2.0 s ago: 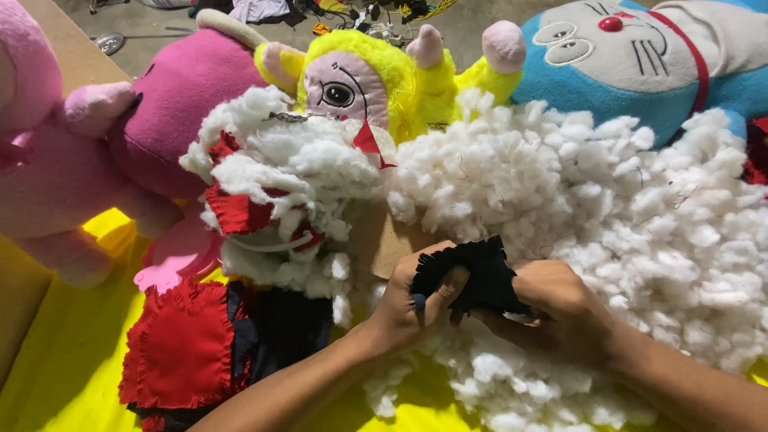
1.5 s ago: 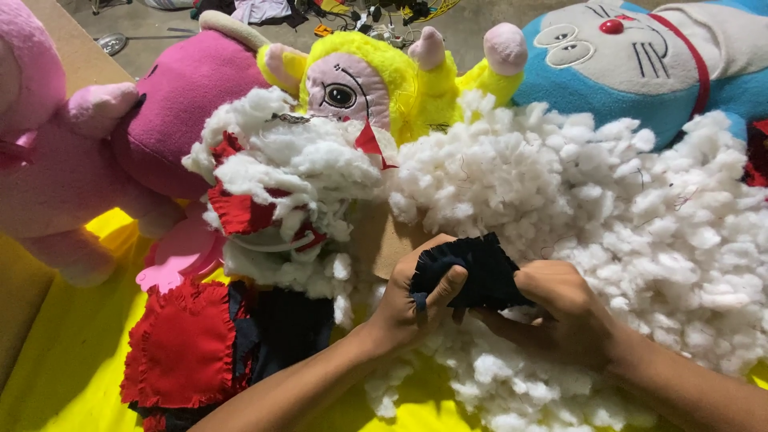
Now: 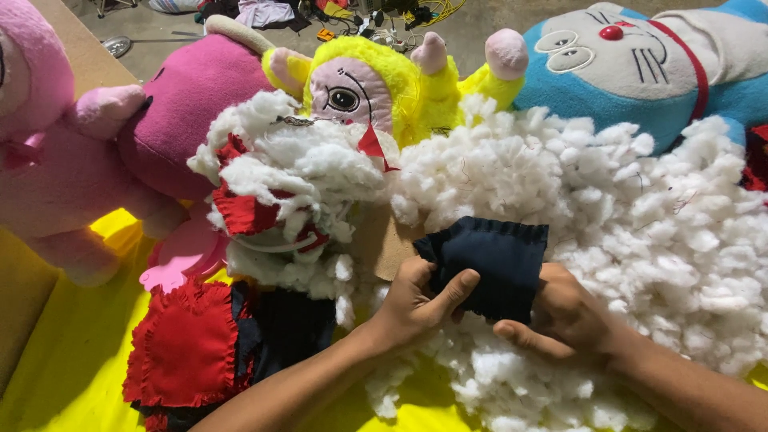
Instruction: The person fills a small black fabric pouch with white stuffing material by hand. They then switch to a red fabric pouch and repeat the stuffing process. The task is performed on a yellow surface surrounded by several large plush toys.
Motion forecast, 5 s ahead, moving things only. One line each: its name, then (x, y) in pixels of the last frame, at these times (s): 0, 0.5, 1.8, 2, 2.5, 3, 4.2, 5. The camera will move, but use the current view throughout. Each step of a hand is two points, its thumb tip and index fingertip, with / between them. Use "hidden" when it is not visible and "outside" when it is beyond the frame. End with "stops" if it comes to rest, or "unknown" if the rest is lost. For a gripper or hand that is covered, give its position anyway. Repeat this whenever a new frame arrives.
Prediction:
black fabric pouch: (486, 266) (484, 268) (447, 226) (451, 235) (463, 241) (465, 243) (485, 253) (460, 259)
white stuffing tuft: hidden hidden (521, 261) (523, 246) (534, 254) (556, 261) (547, 254) (522, 255)
left hand: (474, 282)/(456, 305) (472, 283)/(469, 292) (429, 240)/(458, 245) (436, 248)/(438, 281) (449, 255)/(444, 277) (449, 261)/(456, 263) (472, 274)/(479, 247) (445, 274)/(463, 249)
right hand: (496, 328)/(498, 317) (492, 334)/(488, 309) (523, 283)/(549, 262) (527, 267)/(549, 244) (537, 270)/(564, 254) (547, 269)/(576, 244) (533, 265)/(547, 232) (519, 280)/(534, 260)

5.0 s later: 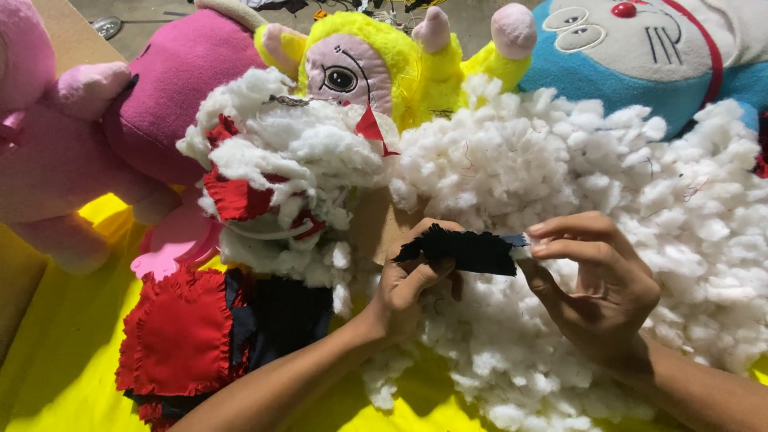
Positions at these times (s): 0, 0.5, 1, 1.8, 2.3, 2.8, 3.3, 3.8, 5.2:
black fabric pouch: (461, 250) (457, 236) (469, 240) (491, 288) (479, 283) (494, 287) (503, 296) (478, 270) (467, 256)
left hand: (445, 265)/(464, 240) (439, 256)/(431, 287) (451, 256)/(462, 244) (487, 318)/(484, 306) (480, 307)/(493, 298) (489, 287)/(487, 286) (490, 297)/(484, 307) (461, 258)/(463, 275) (462, 256)/(460, 268)
right hand: (522, 272)/(539, 252) (528, 259)/(541, 245) (520, 274)/(547, 246) (497, 304)/(502, 271) (504, 289)/(505, 290) (500, 280)/(514, 295) (502, 272)/(516, 280) (528, 285)/(506, 256) (478, 303)/(475, 275)

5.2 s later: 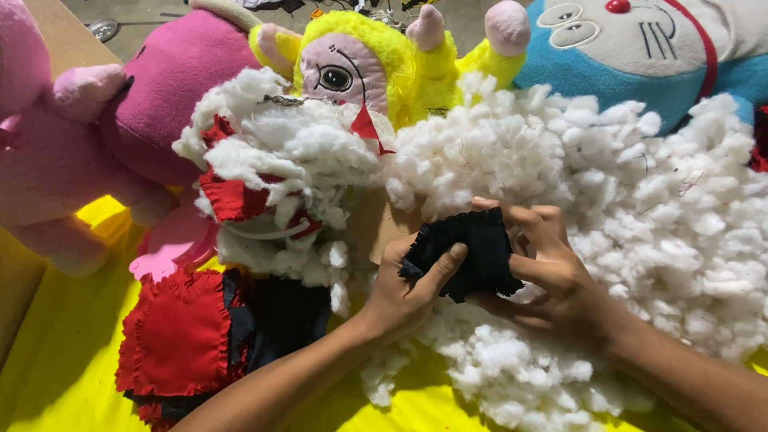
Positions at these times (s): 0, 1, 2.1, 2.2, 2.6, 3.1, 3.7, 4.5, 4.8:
black fabric pouch: (464, 253) (403, 212) (451, 274) (459, 285) (476, 293) (448, 242) (451, 249) (456, 253) (465, 257)
left hand: (460, 254)/(458, 266) (418, 228)/(416, 213) (432, 266)/(465, 232) (440, 271)/(475, 240) (458, 271)/(474, 269) (423, 228)/(423, 252) (431, 234)/(433, 253) (439, 239)/(450, 237) (447, 241)/(455, 244)
right hand: (476, 300)/(473, 272) (475, 281)/(482, 251) (502, 278)/(511, 264) (501, 285)/(508, 265) (506, 281)/(502, 269) (527, 250)/(540, 248) (511, 266)/(519, 263) (507, 268)/(522, 253) (522, 283)/(527, 239)

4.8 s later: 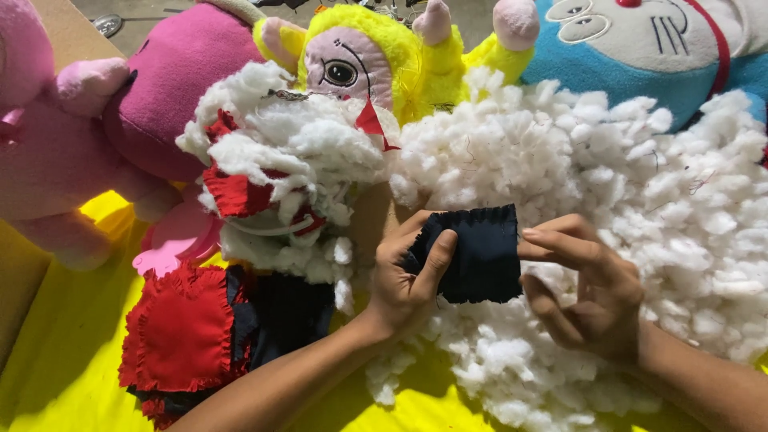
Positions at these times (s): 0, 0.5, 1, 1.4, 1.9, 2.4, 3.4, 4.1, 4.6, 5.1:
black fabric pouch: (469, 254) (471, 260) (470, 261) (462, 256) (465, 258) (460, 256) (472, 260) (477, 274) (475, 279) (445, 250)
left hand: (451, 239)/(460, 241) (453, 239)/(464, 243) (451, 237)/(463, 237) (440, 230)/(451, 243) (445, 233)/(457, 238) (442, 230)/(454, 236) (452, 240)/(467, 237) (465, 247)/(484, 245) (467, 247)/(492, 240) (416, 213)/(426, 241)
right hand: (527, 281)/(533, 237) (500, 294)/(525, 233) (485, 315)/(483, 233) (490, 308)/(503, 229) (486, 313)/(491, 235) (474, 318)/(483, 236) (547, 270)/(555, 219) (513, 265)/(515, 248) (518, 267)/(501, 245) (537, 262)/(533, 244)

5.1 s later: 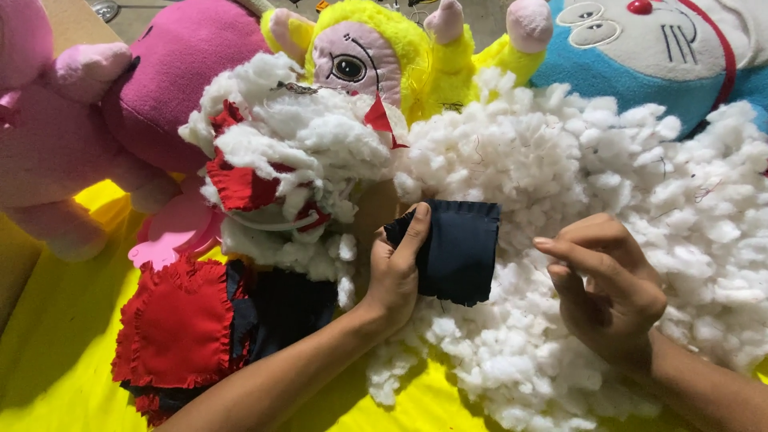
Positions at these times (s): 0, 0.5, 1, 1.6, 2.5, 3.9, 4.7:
black fabric pouch: (451, 251) (449, 253) (474, 270) (462, 257) (469, 266) (451, 253) (460, 259)
left hand: (423, 212)/(432, 242) (420, 211)/(423, 247) (459, 235)/(483, 239) (470, 244)/(473, 229) (475, 251)/(481, 239) (419, 221)/(451, 224) (453, 241)/(447, 263)
right hand: (544, 266)/(541, 247) (534, 287)/(555, 271) (506, 286)/(509, 266) (487, 320)/(475, 291) (492, 311)/(478, 298) (523, 269)/(532, 239) (524, 264)/(541, 247)

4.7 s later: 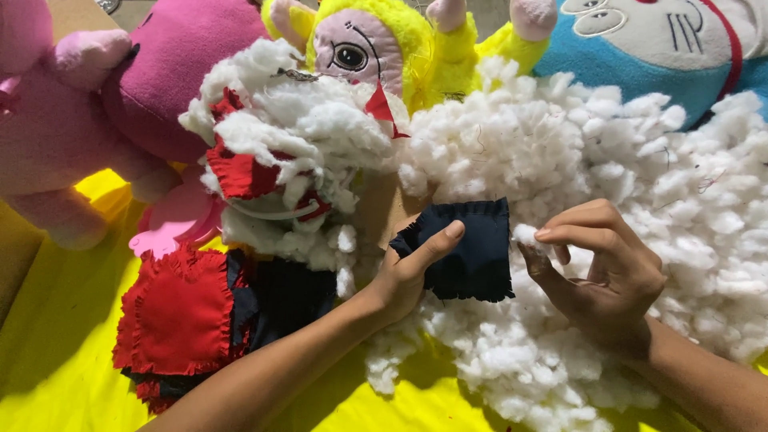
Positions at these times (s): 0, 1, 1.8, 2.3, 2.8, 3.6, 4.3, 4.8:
black fabric pouch: (460, 250) (470, 254) (485, 240) (485, 245) (456, 228) (454, 222) (479, 249) (479, 258)
left hand: (453, 231)/(446, 254) (465, 250)/(486, 238) (484, 257)/(478, 208) (484, 258)/(483, 244) (447, 224)/(445, 223) (468, 240)/(459, 214) (494, 277)/(490, 235) (497, 284)/(497, 243)
right hand: (524, 255)/(543, 238) (493, 283)/(476, 261) (497, 283)/(501, 228) (503, 293)/(502, 248) (558, 248)/(554, 224) (523, 264)/(541, 249) (541, 259)/(565, 248) (531, 272)/(554, 260)

